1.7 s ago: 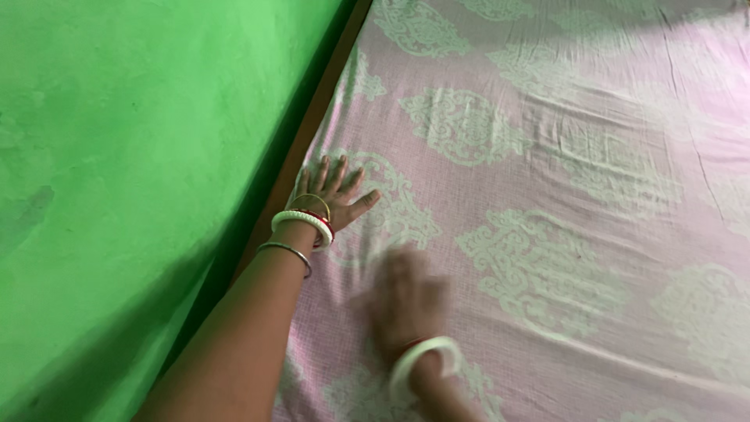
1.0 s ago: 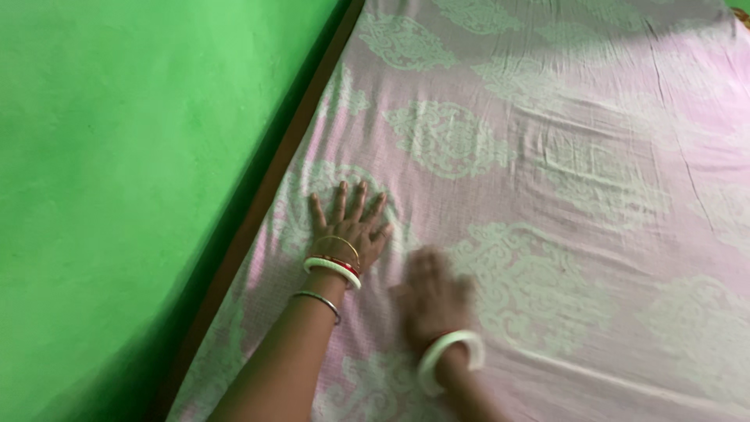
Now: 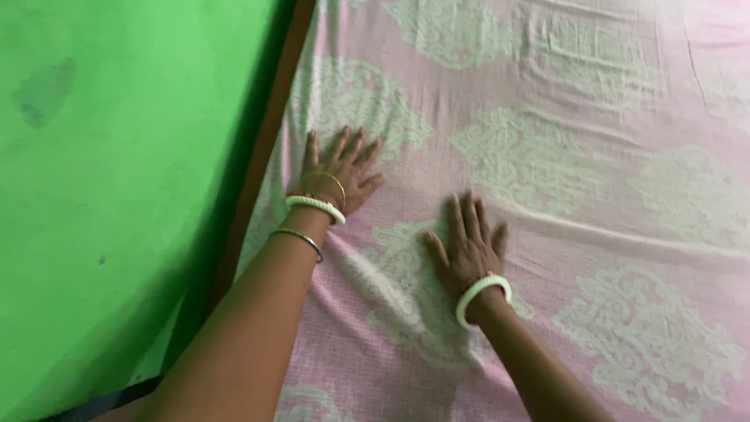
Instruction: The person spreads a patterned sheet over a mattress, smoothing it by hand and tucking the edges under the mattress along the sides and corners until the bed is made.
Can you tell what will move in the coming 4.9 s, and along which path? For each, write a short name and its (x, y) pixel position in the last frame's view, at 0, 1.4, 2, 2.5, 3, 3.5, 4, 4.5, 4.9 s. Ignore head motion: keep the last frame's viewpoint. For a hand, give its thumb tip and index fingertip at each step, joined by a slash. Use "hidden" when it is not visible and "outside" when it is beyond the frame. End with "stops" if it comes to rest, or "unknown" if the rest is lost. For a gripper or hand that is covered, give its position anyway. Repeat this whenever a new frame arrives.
pink patterned bed sheet: (516, 176) (590, 199) (605, 165) (670, 178) outside (738, 184) outside outside outside
left hand: (380, 175)/(377, 138) (477, 303)/(446, 236) outside outside outside outside outside outside outside
right hand: (418, 230)/(443, 188) (614, 334)/(645, 296) (735, 342)/outside outside outside outside outside outside outside

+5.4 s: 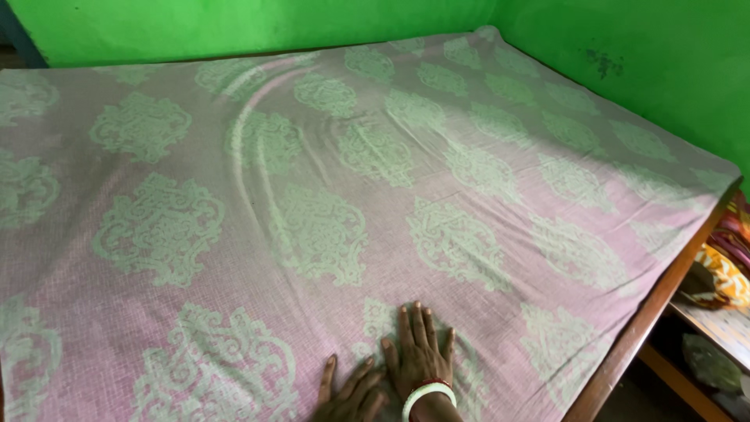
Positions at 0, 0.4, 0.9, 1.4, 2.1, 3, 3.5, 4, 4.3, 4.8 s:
pink patterned bed sheet: (334, 205) (386, 204) (438, 198) (448, 183) (451, 165) (476, 162) (496, 162) (486, 147) (470, 158) (494, 148)
left hand: (385, 410)/(382, 394) (506, 314)/(487, 273) (514, 318)/(480, 279) (520, 282)/(491, 243) (534, 248)/(529, 233) (582, 225)/(550, 203) (591, 221)/(557, 199) (558, 212)/(563, 188) (589, 207)/(560, 183) (606, 180)/(577, 160)
right hand: (387, 342)/(407, 309) (496, 304)/(506, 277) (493, 266)/(499, 240) (564, 252)/(576, 235) (525, 233)/(528, 213) (599, 201)/(602, 183) (558, 189)/(554, 172) (557, 195)/(554, 179) (564, 189)/(553, 174) (583, 169)/(573, 156)

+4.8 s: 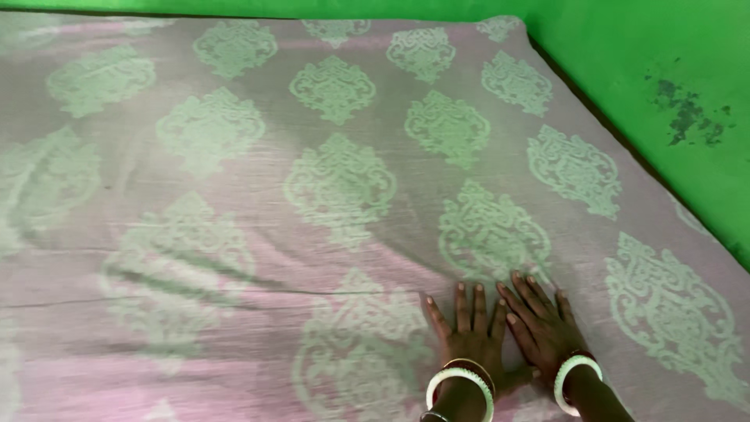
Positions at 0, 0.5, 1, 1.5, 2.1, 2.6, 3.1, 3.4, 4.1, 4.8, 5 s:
pink patterned bed sheet: (328, 223) (411, 231) (405, 225) (380, 208) (404, 234) (418, 278) (404, 320) (386, 297) (370, 268) (298, 262) (307, 260)
left hand: (533, 378)/(499, 300) (602, 347)/(562, 281) (607, 347)/(564, 280) (602, 343)/(560, 274) (605, 343)/(564, 275) (608, 355)/(566, 284) (617, 380)/(578, 316) outside/(602, 365) outside outside outside
right hand: (515, 322)/(503, 287) (664, 316)/(636, 280) (528, 242)/(524, 212) (605, 219)/(619, 195) (650, 290)/(650, 262) (724, 344)/(725, 302) outside (686, 414)/(680, 363) (704, 416)/(732, 377) outside/(520, 403) outside

